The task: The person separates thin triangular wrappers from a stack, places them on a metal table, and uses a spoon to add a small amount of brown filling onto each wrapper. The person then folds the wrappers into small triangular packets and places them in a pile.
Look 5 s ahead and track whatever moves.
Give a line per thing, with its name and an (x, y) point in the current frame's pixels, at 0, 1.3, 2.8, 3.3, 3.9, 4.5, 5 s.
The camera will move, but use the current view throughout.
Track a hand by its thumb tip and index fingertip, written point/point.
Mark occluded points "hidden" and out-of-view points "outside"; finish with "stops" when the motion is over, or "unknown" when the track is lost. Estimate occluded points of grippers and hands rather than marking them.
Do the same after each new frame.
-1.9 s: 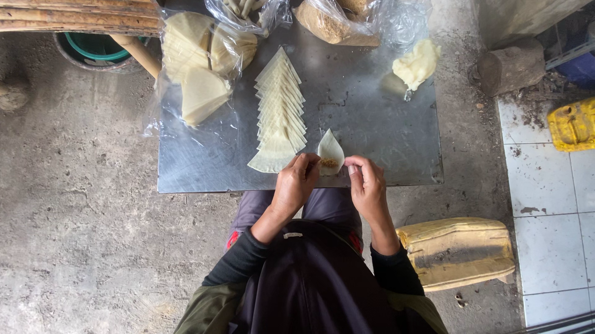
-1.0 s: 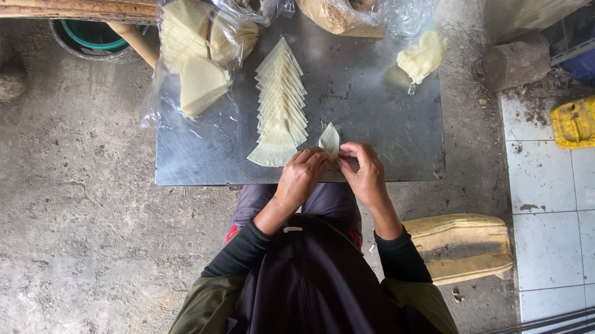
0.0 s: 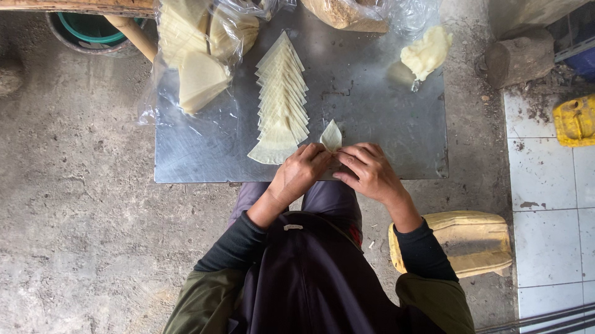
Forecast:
thin triangular pastry wrapper: (331, 139) (335, 137) (334, 132) (334, 131) (331, 116) (333, 114) outside
left hand: (326, 164)/(331, 152) (324, 146)/(324, 142) (324, 141)/(321, 135) (322, 134)/(322, 131) (290, 147)/(290, 139) (266, 163)/(266, 158) (212, 212)/(209, 210)
right hand: (338, 172)/(337, 158) (338, 156)/(338, 149) (336, 144)/(336, 139) (338, 142)/(338, 132) (319, 124)/(338, 90) (338, 121)/(342, 114) outside

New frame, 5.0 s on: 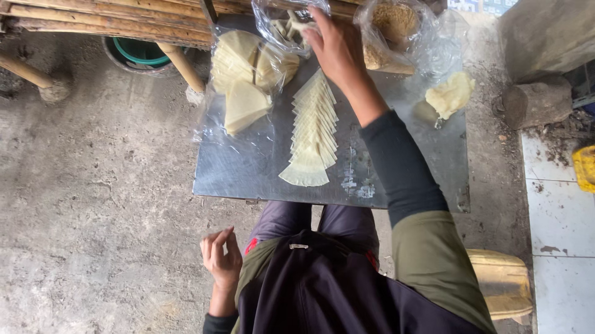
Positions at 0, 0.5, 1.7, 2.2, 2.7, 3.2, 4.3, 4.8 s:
thin triangular pastry wrapper: (304, 173) (304, 173) (304, 173) (304, 173) (304, 173) (304, 170) (367, 136) (358, 154)
left hand: (231, 229)/(229, 227) (223, 271)/(212, 263) (236, 219)/(231, 220) (244, 255)/(240, 260) (223, 205)/(219, 204) (283, 177)/(275, 164) (308, 168)/(301, 159) (337, 178)/(336, 164)
right hand: (305, 30)/(309, 8) (508, 247)/(499, 246) (348, 240)/(349, 239) (359, 260)/(361, 258) (477, 225)/(490, 225) (322, 194)/(324, 184) (375, 137)/(376, 131) (361, 170)/(358, 159)

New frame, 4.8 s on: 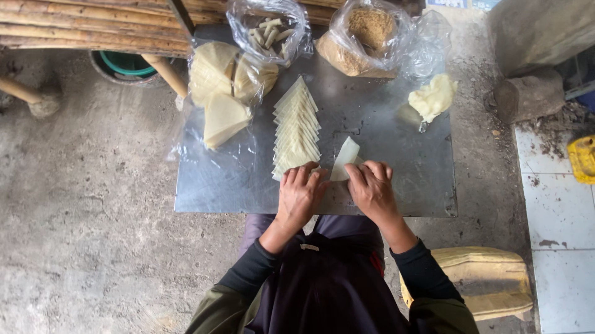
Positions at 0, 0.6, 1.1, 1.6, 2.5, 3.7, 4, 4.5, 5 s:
metal spoon: (380, 64) (380, 64) (380, 64) hidden hidden (386, 47) (402, 36) (408, 40) (399, 126)
left hand: (325, 184)/(323, 170) (338, 192)/(339, 183) (325, 190)/(334, 176) (321, 181)/(325, 171) (326, 175)/(317, 174) (330, 180)/(327, 176) (330, 180)/(327, 176) (327, 179)/(324, 174) (323, 177)/(320, 172)
right hand: (350, 174)/(346, 164) (351, 188)/(351, 175) (349, 185)/(345, 172) (344, 179)/(342, 174) (375, 76)/(386, 50) (392, 38)/(390, 36) (424, 33)/(419, 32) (439, 36)/(434, 38) (441, 123)/(440, 121)

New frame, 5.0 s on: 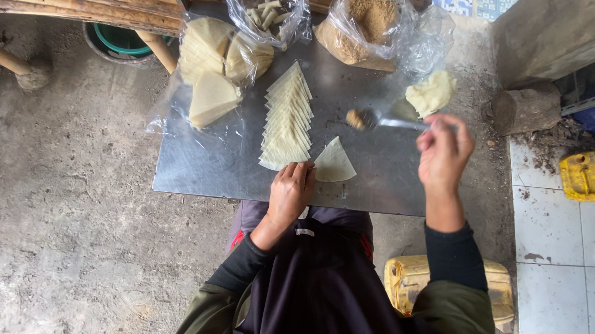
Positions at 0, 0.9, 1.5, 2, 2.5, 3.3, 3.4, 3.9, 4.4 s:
metal spoon: (394, 122) (359, 175) (399, 39) hidden hidden hidden hidden hidden hidden
left hand: (313, 170)/(311, 165) (311, 169)/(309, 165) (311, 171)/(310, 161) (313, 175)/(314, 167) (319, 177)/(321, 166) (325, 178)/(323, 166) (326, 178)/(324, 166) (325, 183)/(329, 169) (317, 182)/(328, 168)
right hand: (437, 124)/(436, 122) (378, 198)/(378, 192) (422, 59)/(420, 50) (414, 72)/(450, 49) (350, 179)/(352, 172) (343, 173)/(341, 167) (340, 175)/(340, 167) (338, 185)/(338, 173) (336, 190)/(337, 176)

